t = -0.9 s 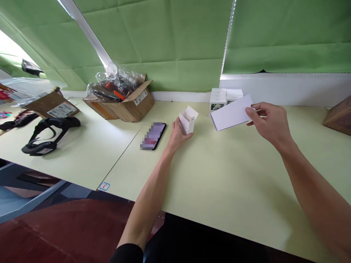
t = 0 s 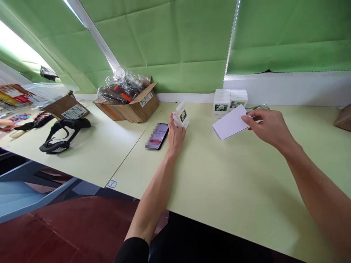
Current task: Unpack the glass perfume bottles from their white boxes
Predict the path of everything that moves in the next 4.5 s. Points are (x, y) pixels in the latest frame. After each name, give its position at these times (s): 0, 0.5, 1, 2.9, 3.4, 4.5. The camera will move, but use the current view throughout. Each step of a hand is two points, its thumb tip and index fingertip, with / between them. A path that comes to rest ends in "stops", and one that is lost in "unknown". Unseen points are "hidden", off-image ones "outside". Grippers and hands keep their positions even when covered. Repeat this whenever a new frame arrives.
white perfume box: (182, 117) (181, 115) (184, 104) (184, 100) stops
folded white paper insert: (231, 123) (231, 123) (232, 125) (230, 128) (220, 136) (183, 126)
left hand: (183, 128)/(172, 114) (183, 130)/(185, 125) (192, 118)/(188, 114) unknown
right hand: (243, 118)/(244, 122) (244, 118)/(245, 123) (245, 118)/(245, 123) (238, 124)/(241, 132) (225, 127)/(226, 134) (222, 139)/(218, 140)

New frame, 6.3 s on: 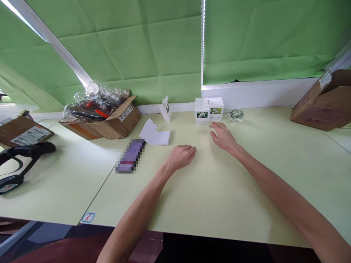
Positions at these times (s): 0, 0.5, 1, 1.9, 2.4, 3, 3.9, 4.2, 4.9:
white perfume box: (202, 115) (201, 113) (202, 115) (209, 153) (212, 160) (212, 160) (213, 162) stops
left hand: (194, 151)/(192, 154) (193, 151)/(191, 155) (193, 152)/(191, 155) (205, 157)/(205, 148) (210, 169)/(210, 159) (211, 170)/(213, 162) (214, 170)/(211, 167) stops
right hand: (212, 131)/(208, 126) (204, 121)/(202, 110) (206, 123)/(202, 116) (214, 152)/(209, 148) (217, 162)/(212, 156) (217, 163)/(213, 158) (220, 163)/(220, 162) (220, 163)/(221, 162) (217, 164)/(220, 163)

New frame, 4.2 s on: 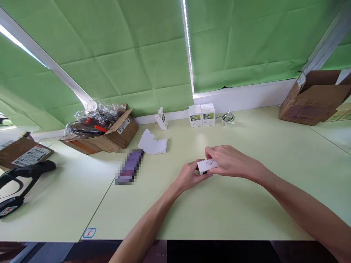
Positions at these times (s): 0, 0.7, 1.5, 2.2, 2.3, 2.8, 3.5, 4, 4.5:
left hand: (211, 174)/(207, 169) (209, 175)/(206, 168) (211, 176)/(208, 169) (211, 176)/(209, 168) (210, 176)/(209, 168) (207, 171)/(204, 166) stops
right hand: (214, 166)/(214, 164) (210, 166)/(213, 165) (211, 168)/(213, 166) (210, 172)/(216, 167) (211, 170)/(216, 167) (209, 171)/(217, 171) (214, 159)/(214, 166) stops

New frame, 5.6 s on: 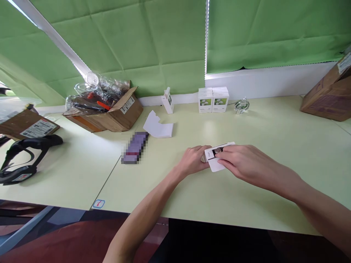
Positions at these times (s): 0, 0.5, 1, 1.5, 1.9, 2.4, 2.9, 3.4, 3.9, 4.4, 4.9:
white perfume box: (215, 157) (210, 156) (216, 157) (220, 156) (218, 155) (216, 152) (216, 152) (215, 152) (214, 151) (213, 149) (208, 146)
left hand: (213, 160)/(212, 152) (210, 159)/(212, 153) (214, 159)/(211, 152) (212, 159)/(212, 153) (222, 166)/(218, 142) (219, 170)/(215, 145) (216, 169)/(212, 143) (214, 167)/(211, 144) (214, 166)/(210, 143) (211, 163)/(208, 142) (208, 160)/(204, 139)
right hand: (222, 159)/(225, 168) (219, 159)/(205, 160) (221, 151)/(224, 159) (221, 153)/(225, 161) (225, 153)/(226, 160) (228, 157)/(228, 161) (224, 157)/(227, 160) (223, 159)/(227, 159) (222, 157)/(228, 158) (220, 154)/(227, 158) (223, 148)/(221, 151)

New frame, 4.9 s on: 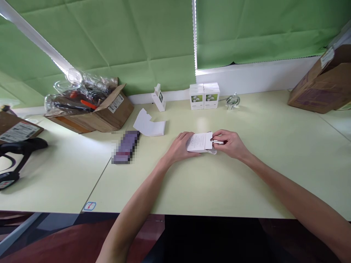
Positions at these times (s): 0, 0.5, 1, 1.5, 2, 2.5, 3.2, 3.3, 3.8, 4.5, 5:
white perfume box: (200, 142) (197, 141) (191, 140) (192, 140) (184, 128) (179, 131) stops
silver perfume bottle cap: (218, 142) (220, 140) (223, 139) (227, 136) (229, 130) (232, 123) (233, 135) stops
left hand: (200, 156)/(196, 135) (196, 153)/(191, 134) (191, 151)/(187, 132) (192, 151)/(187, 133) (186, 139)/(181, 128) (183, 139)/(182, 132) stops
right hand: (213, 144)/(212, 147) (214, 141)/(214, 144) (216, 140)/(217, 143) (221, 138)/(223, 142) (213, 136)/(225, 131) (223, 128)/(235, 132) (233, 138)/(228, 137) (233, 139)/(228, 135) (217, 131)/(215, 131) (227, 143)/(225, 150) (224, 140)/(225, 136)

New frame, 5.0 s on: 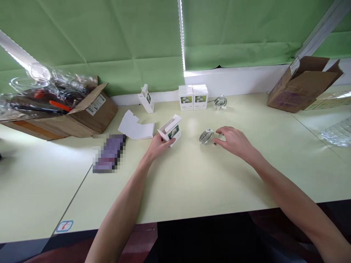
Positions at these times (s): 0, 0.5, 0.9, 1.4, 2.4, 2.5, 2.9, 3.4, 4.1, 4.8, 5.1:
round glass perfume bottle: (206, 137) (206, 134) (212, 123) (223, 108) stops
silver perfume bottle cap: (222, 133) (222, 133) (222, 133) (222, 133) (219, 116) (216, 115) (211, 123) (221, 115) (222, 115) stops
right hand: (215, 139)/(215, 135) (208, 136)/(207, 131) (215, 124)/(214, 121) (225, 111)/(225, 106) (222, 120)/(218, 116) (224, 117)/(221, 112) (209, 124)/(209, 118) (222, 115)/(219, 117) (222, 115)/(220, 117) (216, 138)/(217, 134) (217, 147)/(214, 144)

